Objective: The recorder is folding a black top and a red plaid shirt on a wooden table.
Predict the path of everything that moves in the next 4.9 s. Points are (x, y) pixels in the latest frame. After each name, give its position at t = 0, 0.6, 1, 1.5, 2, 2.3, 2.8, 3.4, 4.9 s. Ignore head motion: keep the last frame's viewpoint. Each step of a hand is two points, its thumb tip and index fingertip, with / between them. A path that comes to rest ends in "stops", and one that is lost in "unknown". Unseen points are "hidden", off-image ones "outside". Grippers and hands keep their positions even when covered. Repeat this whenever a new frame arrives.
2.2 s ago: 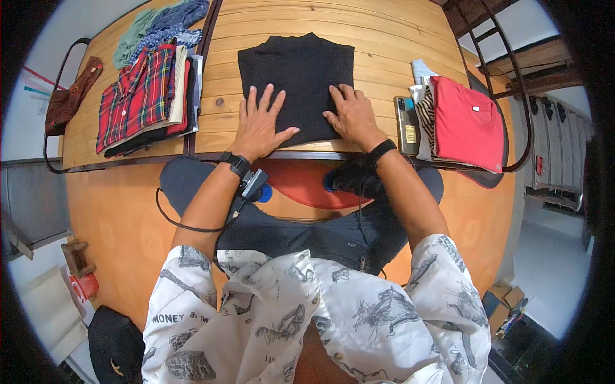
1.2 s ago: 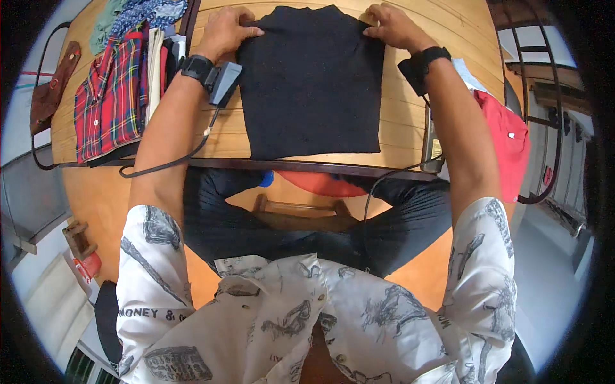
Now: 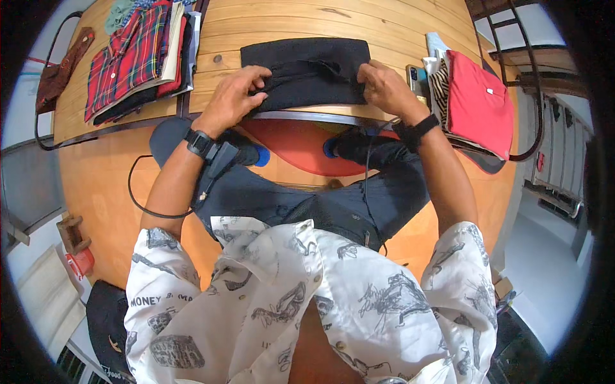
black sleeveless top: (307, 74) (307, 72) (308, 71) (307, 73) (306, 68) (293, 62) (292, 65) (294, 83) (299, 78)
left hand: (262, 97)/(270, 74) (276, 105)/(283, 91) (287, 99)/(292, 81) (284, 108)/(287, 96) (270, 85)/(276, 77) (273, 70)/(272, 55) (273, 53)/(249, 45) (257, 61)/(239, 51) (273, 83)/(247, 60)
right hand: (369, 90)/(363, 78) (348, 96)/(343, 87) (340, 97)/(335, 88) (342, 99)/(338, 90) (333, 107)/(330, 93) (329, 88)/(325, 72) (329, 90)/(328, 68) (318, 86)/(327, 73) (353, 68)/(361, 67)

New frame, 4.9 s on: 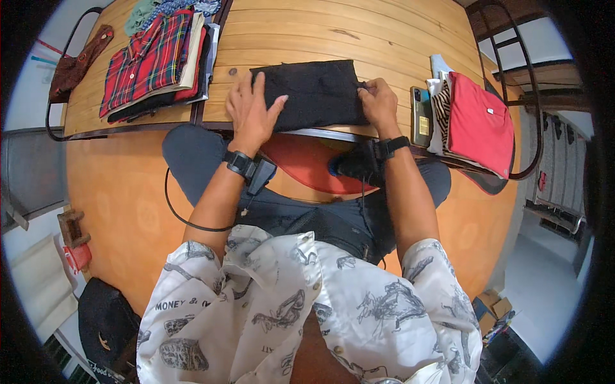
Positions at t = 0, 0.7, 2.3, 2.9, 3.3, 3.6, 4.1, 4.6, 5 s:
left hand: (284, 98)/(261, 74) (313, 109)/(293, 78) (298, 108)/(284, 74) (297, 99)/(293, 67) stops
right hand: (360, 88)/(368, 87) (341, 82)/(349, 63) (304, 88)/(327, 64) (305, 89)/(325, 64) (308, 91)/(326, 67) (308, 91)/(327, 68) (306, 91)/(325, 67) (307, 89)/(327, 65) (314, 89)/(333, 65)

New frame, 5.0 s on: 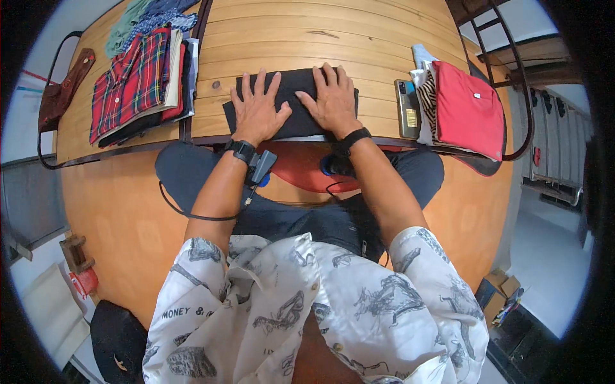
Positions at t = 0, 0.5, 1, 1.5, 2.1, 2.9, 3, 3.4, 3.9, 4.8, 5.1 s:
black sleeveless top: (292, 102) (292, 102) (292, 103) (293, 103) (297, 106) (474, 110) (482, 111) (473, 122) stops
left hand: (285, 105)/(276, 74) (256, 92)/(230, 71) (247, 111)/(227, 119) (251, 110)/(243, 108) (257, 112)/(254, 101) (466, 97)/(464, 82) (473, 98)/(472, 84) (455, 119)/(449, 95) (445, 129)/(436, 89) (248, 61)/(236, 40) (168, 56)/(151, 52)
right hand: (298, 94)/(316, 68) (336, 87)/(359, 80) (332, 106)/(353, 105) (333, 106)/(346, 101) (337, 101)/(348, 99) (499, 122)/(501, 117) (505, 124)/(507, 119) (498, 136)/(510, 132) (466, 118)/(487, 118) (461, 107)/(478, 103) (391, 76)/(404, 59)

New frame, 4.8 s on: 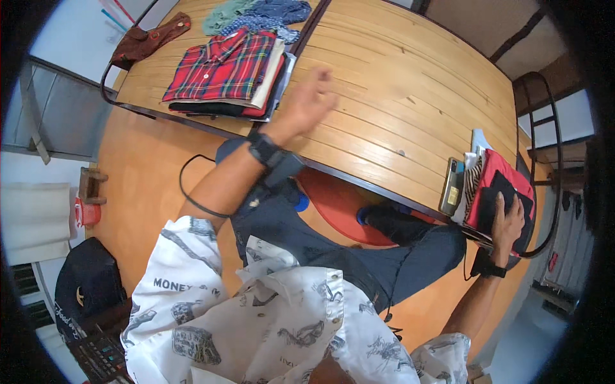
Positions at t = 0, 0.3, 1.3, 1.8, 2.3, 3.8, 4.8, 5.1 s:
red plaid shirt: (219, 69) (219, 69) (213, 68) (222, 68) (247, 28) (359, 144) (366, 144) (362, 140)
left hand: (335, 96)/(331, 73) (266, 60)/(251, 49) (228, 46)/(230, 45) (232, 51)/(240, 38) (231, 12)/(245, 10) (314, 75)/(314, 64) (307, 98)/(309, 102) (290, 76)/(287, 76)
right hand: (499, 196)/(515, 197) (449, 153)/(464, 141) (380, 161)/(390, 145) (373, 164)/(380, 147) (374, 158)/(384, 138) (434, 123)/(422, 117) (446, 127)/(446, 126) (437, 148)/(440, 152)

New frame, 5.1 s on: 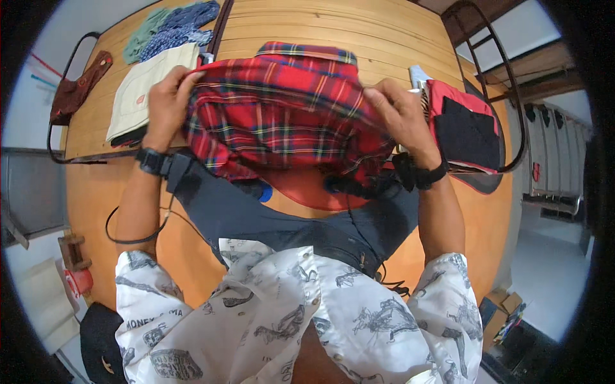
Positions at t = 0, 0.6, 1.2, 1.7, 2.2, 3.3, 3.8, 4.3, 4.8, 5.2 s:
red plaid shirt: (286, 113) (295, 129) (303, 110) (315, 98) (306, 85) (330, 114) (327, 102) (326, 100) (324, 98) (330, 90)
left hand: (196, 76)/(195, 77) (195, 90)/(187, 93) (147, 34)/(153, 26) (167, 9)/(171, 3) (174, 10)/(177, 5) outside outside (276, 8)/outside outside outside
right hand: (370, 95)/(376, 98) (388, 150)/(395, 142) (446, 68)/(437, 59) (438, 56)/(436, 51) (429, 67)/(432, 66) (462, 17)/(466, 17) (446, 24)/(453, 30) (410, 31)/(416, 19) (376, 8)/(381, 1) outside

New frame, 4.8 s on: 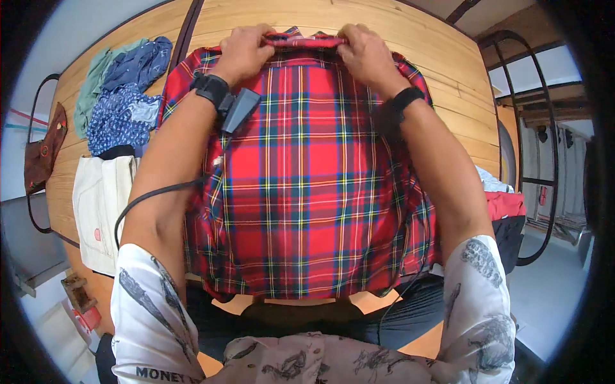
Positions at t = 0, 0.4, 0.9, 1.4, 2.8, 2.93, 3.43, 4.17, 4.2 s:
red plaid shirt: (300, 165) (305, 158) (276, 146) (276, 146) (282, 154) (281, 155) (275, 155) (270, 147) (270, 147)
left hand: (266, 48)/(266, 23) (272, 25)/(256, 5) (271, 75)/(271, 45) (310, 227)/(324, 193) (256, 197)/(254, 167) (298, 210)/(299, 184) (352, 223)/(353, 206) (364, 206)/(350, 193) (364, 205)/(349, 192)
right hand: (337, 45)/(341, 36) (344, 21)/(357, 12) (325, 41)/(331, 28) (361, 131)/(371, 117) (382, 185)/(395, 178) (387, 179)/(401, 176) (382, 172)/(388, 172) (370, 153)/(372, 166) (366, 155)/(369, 167)

